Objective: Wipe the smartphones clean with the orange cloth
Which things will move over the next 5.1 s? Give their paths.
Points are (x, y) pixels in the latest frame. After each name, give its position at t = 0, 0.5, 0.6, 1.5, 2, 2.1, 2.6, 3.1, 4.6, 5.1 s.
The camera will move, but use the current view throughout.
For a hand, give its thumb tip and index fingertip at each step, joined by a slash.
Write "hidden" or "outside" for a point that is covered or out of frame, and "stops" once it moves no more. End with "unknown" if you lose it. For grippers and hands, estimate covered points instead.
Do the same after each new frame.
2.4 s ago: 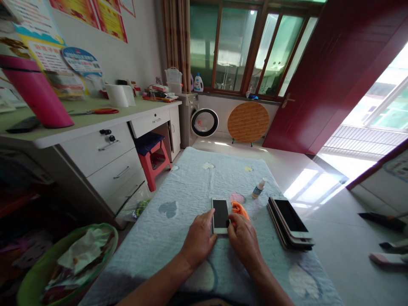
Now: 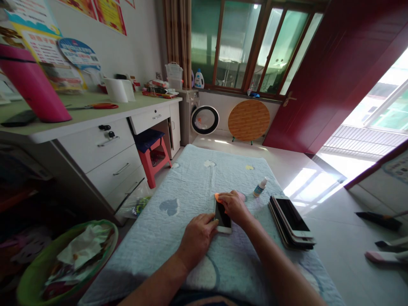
white smartphone: (222, 216) (222, 211) (222, 211) (221, 217) (222, 214) (222, 214) (222, 214) (221, 213) (234, 216) (292, 213)
orange cloth: (219, 198) (215, 219) (218, 221) (214, 201) (225, 208) (224, 214) (240, 234) (247, 215) hidden (247, 220)
left hand: (217, 228)/(222, 223) (217, 227)/(221, 228) (217, 228)/(222, 229) (211, 230)/(214, 239) (212, 231)/(215, 238) (213, 231)/(216, 237) (214, 230)/(217, 234) (216, 224)/(214, 217) (216, 232)/(220, 221) (216, 232)/(220, 222)
right hand: (221, 200)/(218, 206) (218, 225)/(217, 234) (220, 230)/(218, 240) (218, 204)/(216, 212) (227, 212)/(223, 219) (227, 220)/(224, 229) (238, 228)/(233, 229) (227, 218)/(226, 214) (233, 231)/(240, 204) (290, 220)/(305, 206)

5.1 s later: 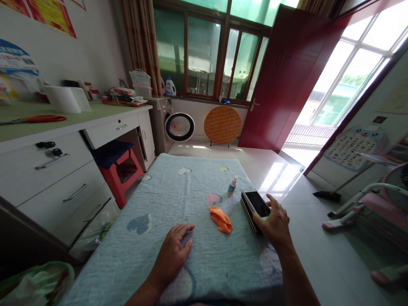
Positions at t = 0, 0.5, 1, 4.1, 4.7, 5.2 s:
white smartphone: (258, 204) (259, 204) (258, 205) (243, 211) (152, 212) (142, 212)
stack of smartphones: (254, 214) (254, 214) (254, 214) (240, 219) (144, 223) (132, 223)
left hand: (191, 239)/(195, 227) (192, 239)/(196, 229) (193, 239)/(196, 230) (246, 221)/(241, 214) (148, 220)/(152, 222) (135, 221)/(141, 223)
right hand: (256, 210)/(267, 195) (256, 210)/(268, 196) (256, 212)/(267, 197) (249, 216)/(244, 208) (154, 222)/(153, 215) (143, 222)/(141, 214)

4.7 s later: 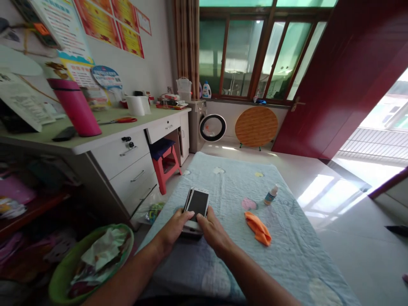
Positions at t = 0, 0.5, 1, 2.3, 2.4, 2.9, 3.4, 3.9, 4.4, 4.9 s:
white smartphone: (197, 205) (186, 202) (185, 205) (187, 204) (186, 205) (190, 204) (234, 220) (240, 229) (238, 228) (244, 225)
orange cloth: (258, 228) (258, 228) (258, 228) (251, 219) (250, 219) (249, 219) (251, 219) (252, 217) (235, 223) (248, 223)
stack of smartphones: (194, 213) (185, 211) (184, 213) (187, 210) stops
left hand: (195, 211)/(196, 213) (183, 209)/(186, 211) (182, 208)/(186, 207) (189, 216)/(177, 197) (188, 216)/(176, 197) (190, 217)/(181, 191) (231, 236)/(225, 207) (246, 256)/(230, 216) (244, 246)/(233, 221) (252, 242)/(240, 207)
right hand: (199, 214)/(197, 207) (189, 211)/(186, 204) unknown

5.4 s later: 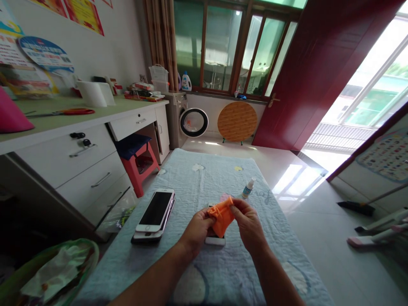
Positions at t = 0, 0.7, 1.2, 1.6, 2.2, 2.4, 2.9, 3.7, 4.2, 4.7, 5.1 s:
orange cloth: (222, 215) (217, 227) (213, 217) (210, 217) (221, 201) (221, 201) (204, 196) (198, 199) (210, 203) stops
small spray bottle: (247, 190) (247, 190) (247, 190) (247, 190) (235, 218) (231, 213) (236, 216) (235, 216) (231, 211) (225, 212) (223, 211)
left hand: (221, 220)/(222, 212) (215, 213)/(222, 214) (213, 214)/(215, 208) (213, 211)/(213, 209) (235, 197)/(232, 201) (233, 194)/(230, 201) (211, 186)/(210, 192) (199, 201)/(202, 202) (210, 204)/(211, 197) (207, 198)/(208, 195) (208, 205)/(210, 195)
right hand: (230, 205)/(228, 201) (227, 220)/(220, 221) (257, 189)/(257, 185) (246, 183)/(245, 184) (227, 203)/(222, 198) (225, 202)/(222, 198) (231, 208)/(229, 203) (232, 205)/(226, 192) (225, 208)/(225, 191) (221, 215)/(216, 195) (222, 216)/(215, 199)

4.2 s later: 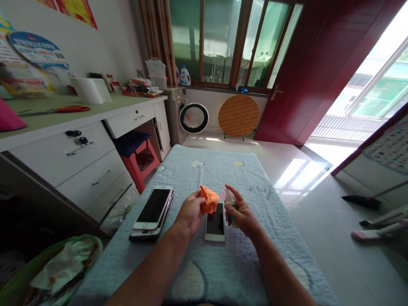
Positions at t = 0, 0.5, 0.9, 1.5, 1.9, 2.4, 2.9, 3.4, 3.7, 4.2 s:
right hand: (225, 205)/(225, 187) (221, 211)/(215, 191) stops

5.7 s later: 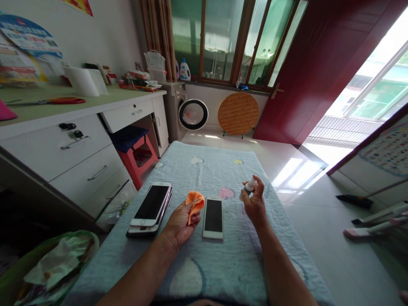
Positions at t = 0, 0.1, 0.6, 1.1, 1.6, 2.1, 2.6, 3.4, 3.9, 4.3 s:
orange cloth: (194, 204) (192, 205) (183, 212) (188, 211) (189, 212) (191, 209) (194, 214) (198, 212) (207, 211) (221, 206)
left hand: (199, 198)/(195, 198) (197, 200)/(193, 201) (188, 198)/(187, 211) (194, 203)/(192, 201) (189, 197)/(195, 204) (192, 200)/(196, 206) (195, 203)/(199, 203) (198, 207)/(199, 200) (209, 211)/(208, 203) (216, 207)/(215, 203)
right hand: (244, 191)/(253, 176) (244, 190)/(253, 177) (242, 190)/(255, 175) (206, 195)/(198, 190) (211, 181)/(203, 177) (255, 178)/(250, 173) (254, 182)/(248, 177) (255, 178)/(251, 171) (234, 194)/(239, 175) (223, 208)/(218, 197)

